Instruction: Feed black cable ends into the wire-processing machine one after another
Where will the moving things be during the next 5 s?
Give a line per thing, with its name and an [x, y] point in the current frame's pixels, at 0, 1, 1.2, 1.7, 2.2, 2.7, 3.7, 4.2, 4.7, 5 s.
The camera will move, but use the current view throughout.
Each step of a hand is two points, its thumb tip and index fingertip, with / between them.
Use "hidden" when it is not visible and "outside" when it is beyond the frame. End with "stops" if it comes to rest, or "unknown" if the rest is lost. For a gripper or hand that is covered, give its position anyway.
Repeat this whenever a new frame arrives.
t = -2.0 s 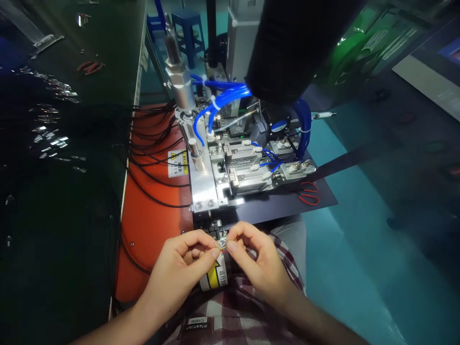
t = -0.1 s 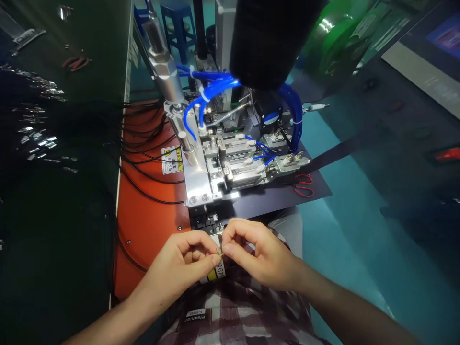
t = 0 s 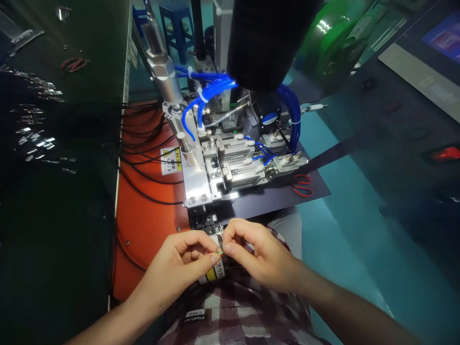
black cable with stripped wire ends: [129, 258] [128, 257] [129, 258] [126, 260] [128, 253] [129, 245] stops
left hand: [222, 255]/[216, 259] [220, 249]/[220, 245] [223, 244]/[221, 245] [218, 242]/[215, 249] [207, 233]/[211, 232] [201, 232]/[213, 223] [198, 231]/[212, 217] stops
right hand: [227, 245]/[230, 254] [222, 241]/[227, 251] [224, 242]/[226, 253] [224, 245]/[227, 256] [222, 221]/[227, 230] [220, 217]/[225, 225] [218, 213]/[222, 220] stops

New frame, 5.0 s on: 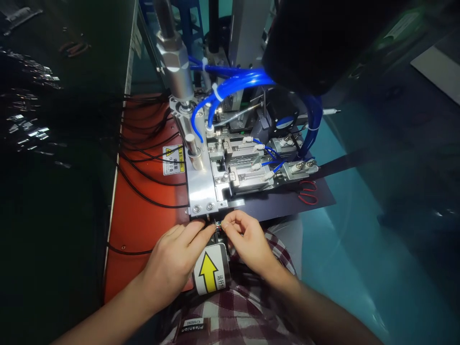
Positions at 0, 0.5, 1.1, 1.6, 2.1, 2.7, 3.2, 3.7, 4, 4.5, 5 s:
left hand: [198, 242]/[214, 226] [202, 242]/[215, 227] [204, 241]/[215, 227] [203, 244]/[215, 228] [201, 241]/[214, 227] [202, 238]/[212, 229] [198, 240]/[213, 228] [193, 240]/[208, 230] [195, 239]/[206, 230] [199, 245]/[214, 229] [202, 242]/[216, 228]
right hand: [224, 222]/[226, 229] [224, 222]/[223, 228] [225, 221]/[227, 229] [227, 230]/[225, 239] [224, 224]/[226, 231] [218, 222]/[219, 230] [224, 218]/[223, 225] stops

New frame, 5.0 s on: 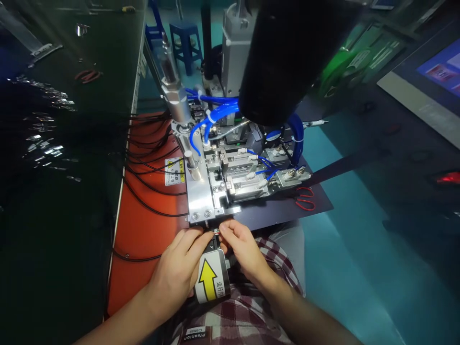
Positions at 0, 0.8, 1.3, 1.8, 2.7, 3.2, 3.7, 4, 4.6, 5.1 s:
black cable with stripped wire ends: [126, 259] [125, 260] [132, 216] stops
black cable with stripped wire ends: hidden hidden hidden [105, 278] [113, 279] [113, 281] [111, 284] [110, 293] [163, 257] [126, 268]
left hand: [202, 248]/[215, 234] [171, 272]/[180, 244] [175, 270]/[177, 240] outside/[144, 342] outside outside outside outside [142, 285]/[155, 271] [218, 270]/[224, 278]
right hand: [220, 222]/[221, 235] [218, 225]/[221, 234] [243, 223]/[242, 234] [253, 230]/[254, 245] [258, 237]/[260, 255] [254, 245]/[257, 263] [241, 256]/[246, 275] [230, 276]/[239, 298] [230, 263]/[211, 256] [231, 250]/[225, 247]

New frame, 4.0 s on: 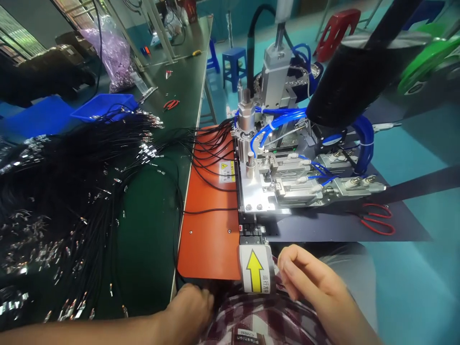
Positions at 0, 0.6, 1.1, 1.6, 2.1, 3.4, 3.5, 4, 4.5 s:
black cable with stripped wire ends: [177, 255] [222, 232] [202, 229] [204, 229] stops
left hand: [196, 314]/[204, 313] [214, 242]/[220, 237] [270, 250]/[275, 261] [268, 240]/[275, 241] [272, 246]/[280, 241] [278, 244]/[271, 245] stops
right hand: [282, 259]/[290, 284] [283, 246]/[263, 239] [284, 237]/[276, 235] [284, 232]/[280, 238] [275, 240]/[279, 247] [280, 233]/[278, 244] [279, 234]/[278, 243] [279, 238]/[279, 246] [276, 239]/[276, 244]

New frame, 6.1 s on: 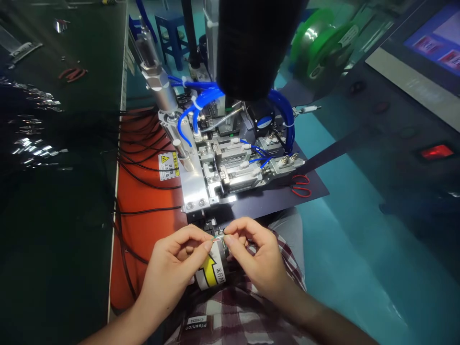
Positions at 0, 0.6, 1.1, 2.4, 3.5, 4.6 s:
left hand: [216, 241]/[215, 248] [216, 244]/[215, 248] [211, 240]/[211, 240] [216, 246]/[219, 246] [211, 245]/[216, 249] [217, 250]/[219, 258]
right hand: [226, 237]/[225, 239] [215, 246]/[220, 246] [213, 241]/[217, 245] [224, 235]/[222, 244] [221, 243]/[226, 247] [217, 241]/[223, 241]

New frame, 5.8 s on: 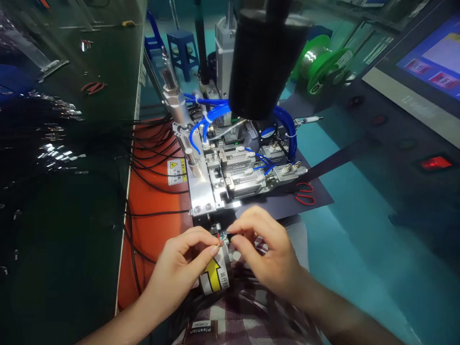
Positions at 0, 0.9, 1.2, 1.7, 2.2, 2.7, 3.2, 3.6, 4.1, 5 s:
black cable with stripped wire ends: [142, 254] [142, 257] [142, 257] [142, 255] [141, 257] [141, 249] [139, 266] [136, 276] [138, 273] [138, 266]
left hand: [219, 247]/[222, 252] [218, 247]/[223, 254] [217, 249]/[220, 250] [218, 247]/[218, 248] [216, 249]/[220, 253] [217, 244]/[213, 251] [218, 238]/[218, 242] [214, 238]/[216, 241] [212, 239]/[212, 248] [220, 242]/[217, 251]
right hand: [234, 238]/[229, 235] [227, 252]/[225, 253] [225, 255]/[220, 250] [225, 244]/[227, 253] [230, 251]/[230, 257] [222, 240]/[228, 249] [223, 242]/[223, 252] [219, 248]/[219, 260] [214, 254]/[212, 262] [227, 242]/[226, 248]

